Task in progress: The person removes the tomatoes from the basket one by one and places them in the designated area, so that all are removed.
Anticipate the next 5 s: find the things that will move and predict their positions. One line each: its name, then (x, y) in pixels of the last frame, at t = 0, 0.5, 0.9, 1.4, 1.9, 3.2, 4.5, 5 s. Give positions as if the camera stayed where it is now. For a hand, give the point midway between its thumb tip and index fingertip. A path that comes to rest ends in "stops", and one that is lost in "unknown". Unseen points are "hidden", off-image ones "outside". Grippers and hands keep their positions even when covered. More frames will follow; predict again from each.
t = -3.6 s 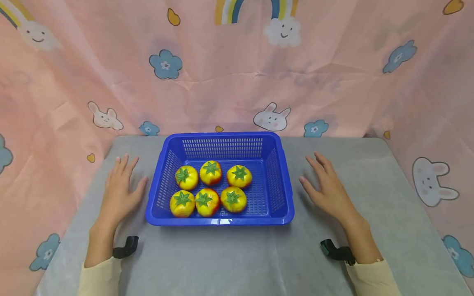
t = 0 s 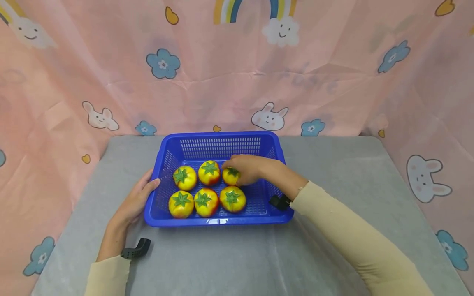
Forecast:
yellow-red tomato: (233, 175) (233, 173) (237, 170) (242, 161) (260, 158) (302, 155) (295, 166) (296, 166)
right hand: (235, 176) (235, 174) (238, 170) (245, 163) (261, 159) (304, 154) (298, 165) (299, 164)

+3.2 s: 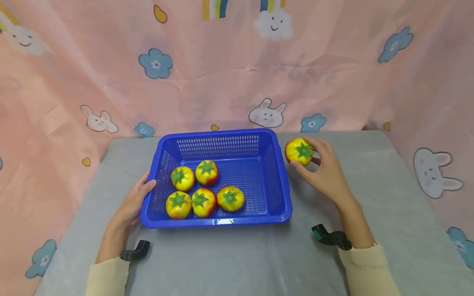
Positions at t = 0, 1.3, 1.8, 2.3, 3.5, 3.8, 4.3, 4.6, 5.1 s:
yellow-red tomato: (299, 152) (294, 164) stops
right hand: (303, 151) (298, 162) (299, 162) (300, 159) (301, 154) (298, 153) (294, 144) (278, 144) (250, 147)

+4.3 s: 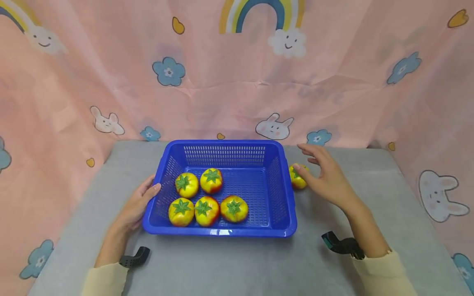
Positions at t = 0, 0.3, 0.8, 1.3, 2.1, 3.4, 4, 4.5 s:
yellow-red tomato: (234, 210) (234, 210) (234, 210) (234, 210) (234, 210) (237, 210) (236, 206) (232, 200)
right hand: (301, 157) (285, 156) (258, 157) (236, 163) (224, 189) (238, 216) (237, 209) (233, 202)

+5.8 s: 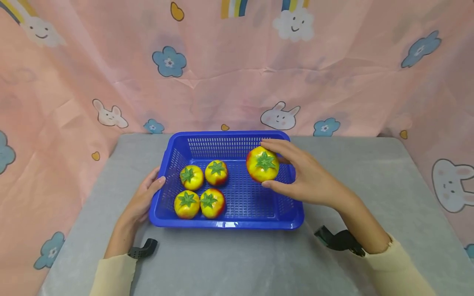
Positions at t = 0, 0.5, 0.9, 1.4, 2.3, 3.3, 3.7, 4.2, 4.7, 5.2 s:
yellow-red tomato: (263, 164) (285, 162) (310, 160) (317, 159) (330, 162) (330, 170) stops
right hand: (269, 166) (291, 161) (315, 159) (322, 158) (336, 161) (337, 167) (334, 168) (336, 167) stops

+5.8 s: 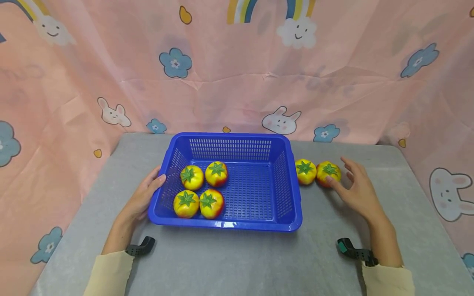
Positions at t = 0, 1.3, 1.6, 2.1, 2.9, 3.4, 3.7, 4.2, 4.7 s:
right hand: (339, 168) (312, 162) (295, 160) (274, 153) (223, 155) (215, 160) (219, 163) (218, 171) (216, 173)

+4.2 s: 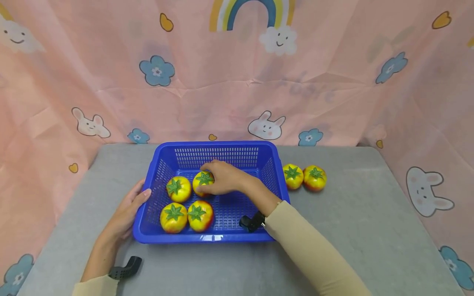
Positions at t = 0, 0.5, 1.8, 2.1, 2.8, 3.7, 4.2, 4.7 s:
yellow-red tomato: (204, 183) (202, 184) (204, 172) (204, 169) (224, 165) (278, 172) (290, 169) (302, 165)
right hand: (206, 180) (204, 182) (206, 171) (205, 168) (227, 163) (283, 169) (297, 167) (307, 163)

